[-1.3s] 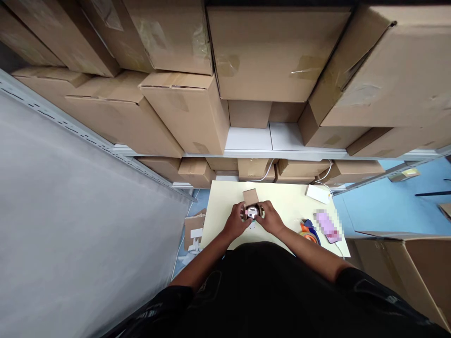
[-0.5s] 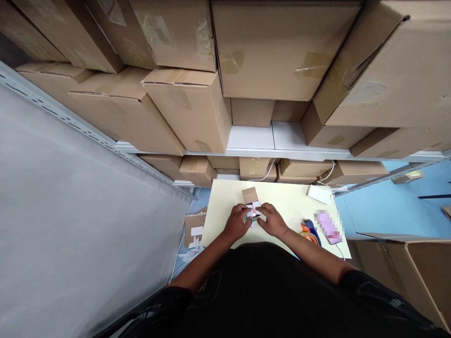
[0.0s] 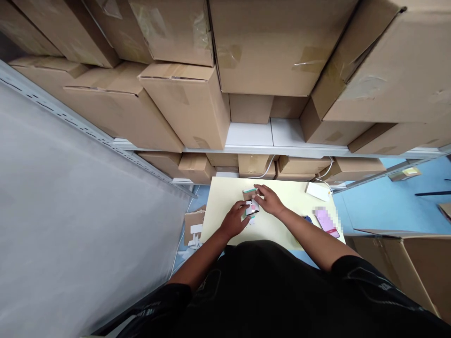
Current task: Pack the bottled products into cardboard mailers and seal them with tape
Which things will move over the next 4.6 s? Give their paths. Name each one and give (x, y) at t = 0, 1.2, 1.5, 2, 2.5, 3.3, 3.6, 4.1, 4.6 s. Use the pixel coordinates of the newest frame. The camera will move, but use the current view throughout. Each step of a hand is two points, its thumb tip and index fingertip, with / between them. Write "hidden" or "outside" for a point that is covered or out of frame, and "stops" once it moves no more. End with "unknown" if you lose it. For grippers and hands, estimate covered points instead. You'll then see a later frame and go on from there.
small green and white product box: (251, 205) (250, 206) (252, 208) (250, 209) (250, 209) (253, 210) (252, 210) (235, 199) (224, 185)
left hand: (248, 216)/(251, 207) (248, 216)/(247, 204) (248, 216)/(248, 203) (249, 218)/(248, 205) (250, 218)/(248, 206) (249, 225)/(244, 210) (249, 221)/(243, 208) (233, 209)/(229, 199) (218, 194)/(219, 185)
right hand: (253, 196)/(252, 188) (259, 211)/(251, 203) (259, 213)/(251, 201) (257, 214)/(251, 207) (257, 214)/(251, 207) (263, 224)/(257, 210) (258, 221)/(253, 208) (242, 211)/(239, 197) (226, 197)/(226, 185)

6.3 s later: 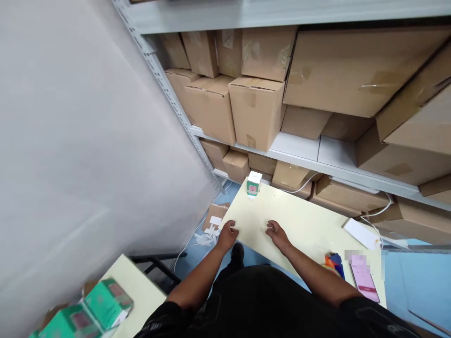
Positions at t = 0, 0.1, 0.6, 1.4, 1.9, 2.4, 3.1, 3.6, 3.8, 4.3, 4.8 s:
left hand: (237, 231)/(236, 224) (237, 239)/(236, 232) (223, 280)/(219, 271) outside outside outside unknown
right hand: (267, 231)/(268, 223) (269, 234)/(269, 227) (257, 253)/(255, 244) outside/(185, 318) outside outside outside outside outside outside outside

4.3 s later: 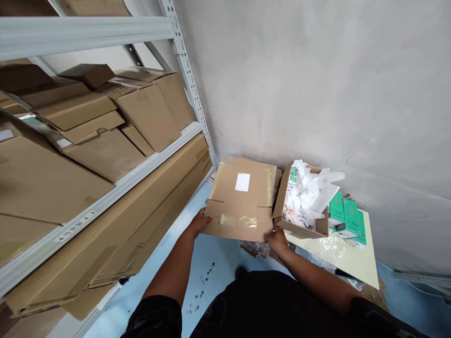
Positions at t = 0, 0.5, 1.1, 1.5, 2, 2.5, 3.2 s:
brown cardboard mailer box with white label: (240, 199) (238, 205) (240, 177) (275, 173) (359, 204) outside outside
left hand: (212, 217)/(210, 209) (210, 219)/(208, 217) (203, 208)/(202, 203) (229, 201)/(229, 191) (302, 215)/(296, 203) (448, 283)/(424, 260) outside
right hand: (266, 235)/(267, 228) (259, 233)/(260, 234) (268, 216)/(270, 210) (305, 220)/(306, 211) (396, 274)/(388, 262) outside outside

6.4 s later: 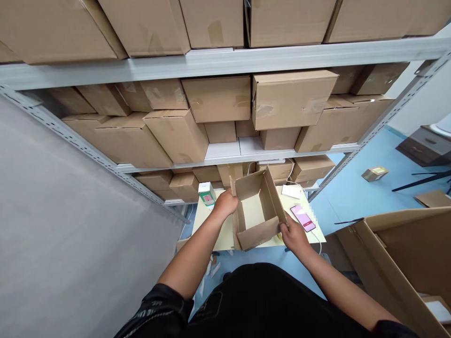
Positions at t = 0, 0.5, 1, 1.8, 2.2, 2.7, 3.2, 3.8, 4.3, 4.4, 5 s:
brown cardboard mailer box with white label: (256, 208) (256, 206) (254, 213) (254, 198) (255, 199) (255, 204) (250, 212) (250, 213) (251, 215) (250, 215) (246, 218)
left hand: (236, 198)/(237, 194) (237, 189)/(228, 173) (235, 198)/(237, 190) (226, 192)/(230, 185) (226, 194)/(228, 190) (223, 208)/(226, 188) (229, 215)/(232, 211) (220, 232)/(229, 219) (228, 219)/(224, 209) (229, 219)/(221, 204) (226, 216)/(225, 206)
right hand: (282, 224)/(280, 210) (279, 225)/(278, 214) (278, 217)/(276, 217) (276, 190)/(274, 190) (281, 185)/(282, 190) (275, 208)/(280, 194) (270, 211)/(272, 196) (275, 211)/(275, 197) (279, 213)/(279, 204) (274, 219)/(278, 204) (270, 225)/(272, 213)

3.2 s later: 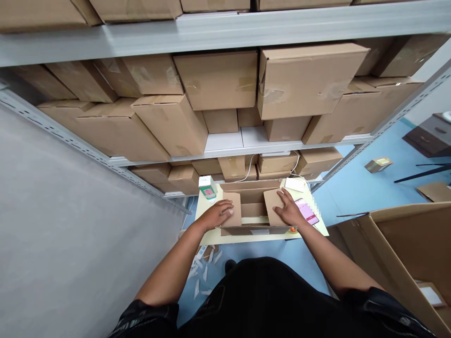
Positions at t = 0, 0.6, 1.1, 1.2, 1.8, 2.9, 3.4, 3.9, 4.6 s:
brown cardboard mailer box with white label: (254, 208) (254, 210) (254, 211) (253, 211) (249, 213) (245, 217) (244, 216) (249, 215) (249, 216)
blue and orange tape dispenser: (292, 229) (292, 229) (292, 229) (292, 229) (292, 229) (292, 229) (292, 229) (291, 214) (293, 217)
left hand: (232, 212)/(235, 207) (223, 232)/(231, 216) (231, 215)/(226, 205) (231, 215)/(223, 199) (228, 212)/(227, 201) (220, 215)/(224, 210) (219, 215)/(224, 210) (220, 215)/(223, 209) (228, 218)/(234, 217)
right hand: (275, 207)/(277, 192) (280, 208)/(280, 193) (285, 211)/(284, 200) (279, 216)/(283, 200) (274, 221)/(276, 208) (268, 223)/(274, 210) (268, 223)/(273, 209) (293, 221)/(295, 214) (299, 220)/(301, 221)

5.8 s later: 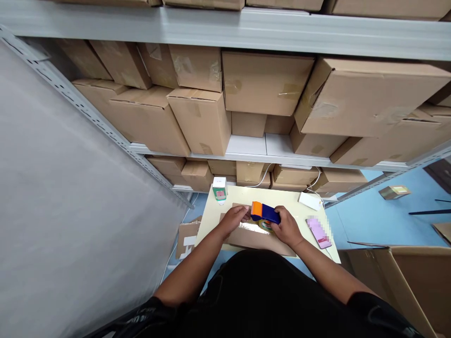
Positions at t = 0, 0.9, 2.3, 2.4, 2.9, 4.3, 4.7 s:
brown cardboard mailer box with white label: (254, 235) (254, 235) (258, 228) (259, 228) (259, 226) (264, 224) (268, 222)
blue and orange tape dispenser: (264, 215) (264, 221) (266, 224) (266, 224) (265, 224) (280, 224) (313, 222)
left hand: (248, 207)/(251, 213) (236, 212)/(233, 213) (233, 219)/(235, 204) (240, 225)/(243, 205) (248, 233)/(247, 209) (251, 233)/(249, 209) (252, 232)/(249, 208)
right hand: (272, 221)/(272, 212) (272, 228)/(269, 213) (276, 232)/(269, 216) (276, 231)/(269, 216) (276, 230)/(268, 215) (294, 229)/(282, 215) (325, 228)/(313, 214)

